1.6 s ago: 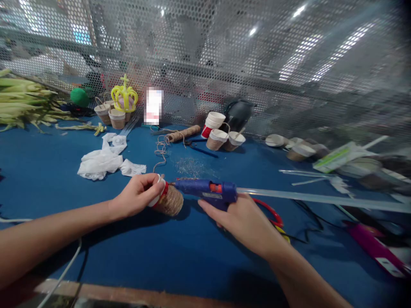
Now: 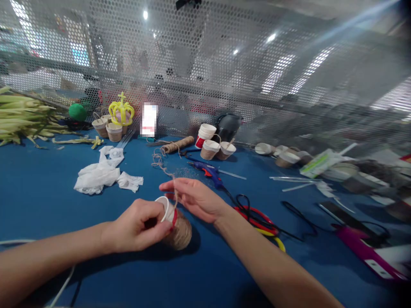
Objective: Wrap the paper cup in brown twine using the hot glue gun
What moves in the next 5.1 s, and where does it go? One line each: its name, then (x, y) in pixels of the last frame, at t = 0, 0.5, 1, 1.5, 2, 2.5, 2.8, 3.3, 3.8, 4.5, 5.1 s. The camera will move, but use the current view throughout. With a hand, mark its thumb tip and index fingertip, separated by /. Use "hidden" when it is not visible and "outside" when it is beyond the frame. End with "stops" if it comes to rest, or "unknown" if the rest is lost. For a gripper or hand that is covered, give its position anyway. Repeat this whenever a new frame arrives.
twine-wrapped paper cup: (175, 228) (175, 234) (170, 226) (167, 225) (170, 227) (171, 227) (172, 226) (175, 227) (169, 210) (171, 196) (168, 194)
brown twine strand: (172, 180) (172, 192) (178, 191) (180, 189) (178, 188) (178, 189) (177, 189) (177, 186) (172, 183) (158, 169) (158, 169)
left hand: (169, 223)/(156, 233) (174, 209)/(159, 222) (170, 199)/(157, 212) (170, 198)/(157, 209) (170, 201)/(155, 213) (169, 202)/(153, 215) (168, 205)/(153, 217) (167, 210)/(154, 222) (162, 192)/(150, 206) (166, 203)/(168, 199) (168, 207)/(170, 194)
right hand: (174, 181)/(166, 186) (175, 207)/(168, 204) (177, 199)/(176, 198) (179, 203)/(180, 208) (177, 196)/(177, 197) (175, 198)/(175, 200) (175, 199)/(175, 203) (174, 198)/(176, 202) (180, 187)/(172, 198) (181, 184)/(167, 191) (173, 200)/(174, 183)

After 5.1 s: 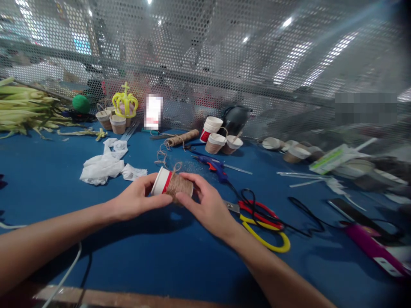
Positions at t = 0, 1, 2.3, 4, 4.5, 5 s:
twine-wrapped paper cup: (173, 186) (166, 194) stops
blue hot glue gun: (215, 166) (215, 166) (212, 198) (207, 205) (208, 204) (209, 202)
left hand: (173, 199)/(175, 186) (167, 181)/(168, 189) (165, 184)/(171, 195) (168, 184)/(176, 194) (168, 185)/(179, 193) (168, 186)/(177, 196)
right hand: (178, 192)/(179, 176) (170, 208)/(173, 182) (201, 208)/(210, 221) (200, 212)/(202, 218) (202, 210)/(204, 216) (203, 208)/(203, 212)

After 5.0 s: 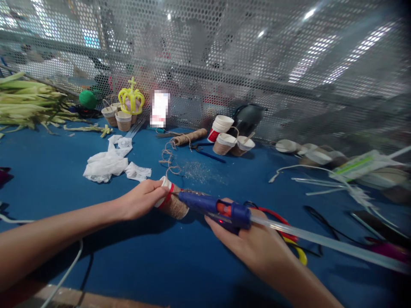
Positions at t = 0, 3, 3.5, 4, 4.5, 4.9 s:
blue hot glue gun: (218, 210) (221, 202) (219, 198) (219, 210) (214, 218) (218, 210)
left hand: (172, 189)/(181, 199) (171, 192)/(175, 205) (171, 193)/(175, 206) (173, 191)/(182, 201) (171, 190)/(183, 201) (171, 190)/(179, 201)
right hand: (211, 215)/(210, 219) (217, 209)/(210, 215) (214, 202)/(207, 209) (216, 214)/(207, 217) (208, 223)/(211, 231) (212, 217)/(206, 219)

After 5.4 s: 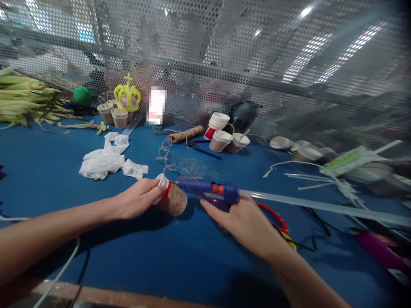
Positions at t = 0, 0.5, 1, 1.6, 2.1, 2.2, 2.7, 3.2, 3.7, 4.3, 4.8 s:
twine-wrapped paper cup: (171, 197) (170, 196) (170, 197) (174, 205) (175, 210) (175, 210) (176, 209) (173, 206) (177, 209) stops
blue hot glue gun: (212, 191) (225, 166) (214, 160) (212, 163) stops
brown twine strand: (165, 158) (165, 158) (165, 158) (173, 171) (181, 173) (182, 173) (181, 174) (184, 174) (181, 176) (180, 176) (177, 176)
left hand: (167, 187)/(168, 201) (165, 185)/(169, 197) (168, 190)/(172, 205) (170, 192)/(170, 208) (173, 192)/(177, 202) (172, 193)/(177, 203) (172, 194)/(178, 204) (169, 191)/(171, 201) (171, 195)/(175, 207) (171, 196)/(174, 209) (171, 195)/(169, 212)
right hand: (202, 202)/(208, 214) (215, 174)/(219, 179) (208, 156)/(206, 157) (173, 168)/(173, 172) (185, 167)/(184, 170) (184, 167)/(183, 170) (182, 169)/(182, 173) (187, 165)/(185, 171) (182, 170)/(182, 175) (180, 175)/(178, 181) (178, 177)/(177, 184)

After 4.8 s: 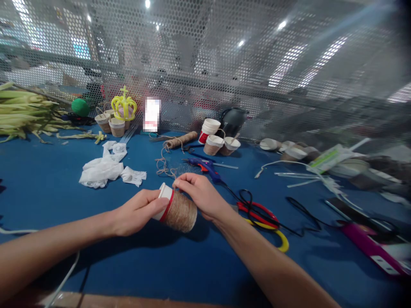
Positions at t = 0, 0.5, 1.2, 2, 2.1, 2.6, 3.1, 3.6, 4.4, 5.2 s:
twine-wrapped paper cup: (177, 210) (172, 200) (172, 191) (164, 198) (164, 198) (173, 205) (179, 225) (177, 234) (169, 207) (168, 198)
blue hot glue gun: (207, 168) (207, 168) (207, 168) (207, 168) (207, 168) (207, 168) (207, 168) (207, 168) (207, 168) (227, 177)
brown twine strand: (175, 181) (171, 177) (161, 166) (161, 166) (161, 166) (161, 166) (167, 185) (164, 178) (153, 164) (153, 164)
left hand: (169, 199)/(168, 216) (167, 188)/(171, 199) (168, 199)/(172, 190) (167, 181)/(167, 190) (166, 182)/(166, 189) (170, 201)/(170, 211) (176, 216)/(168, 227) (181, 214)/(168, 231) (170, 188)/(170, 205) (167, 182)/(168, 199)
right hand: (175, 182)/(175, 188) (177, 173)/(172, 185) (174, 198)/(177, 182) (167, 211)/(169, 187) (167, 211)/(169, 188) (177, 191)/(172, 191) (165, 197)/(164, 196) (158, 174)/(161, 179) (204, 148)/(202, 157) (215, 187)/(211, 189)

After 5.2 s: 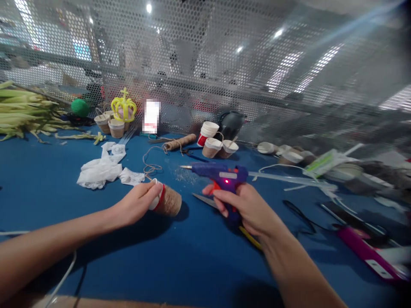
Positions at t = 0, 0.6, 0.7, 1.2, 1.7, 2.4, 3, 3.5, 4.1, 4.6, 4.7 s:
blue hot glue gun: (224, 179) (208, 207) (207, 208) (205, 211) (207, 210) (209, 209) (211, 208) stops
left hand: (165, 183)/(166, 201) (165, 182)/(169, 196) (165, 182)/(169, 196) (166, 181)/(172, 198) (166, 182)/(171, 198) (166, 186)/(167, 204) (165, 189)/(165, 204) stops
right hand: (213, 189)/(209, 190) (197, 213)/(197, 217) (196, 214)/(196, 216) (197, 217)/(196, 217) (198, 215)/(195, 214) (200, 213)/(200, 215) (202, 212)/(195, 210) (206, 213)/(197, 211) (211, 217)/(197, 213) (202, 212)/(198, 212) (203, 213)/(202, 217)

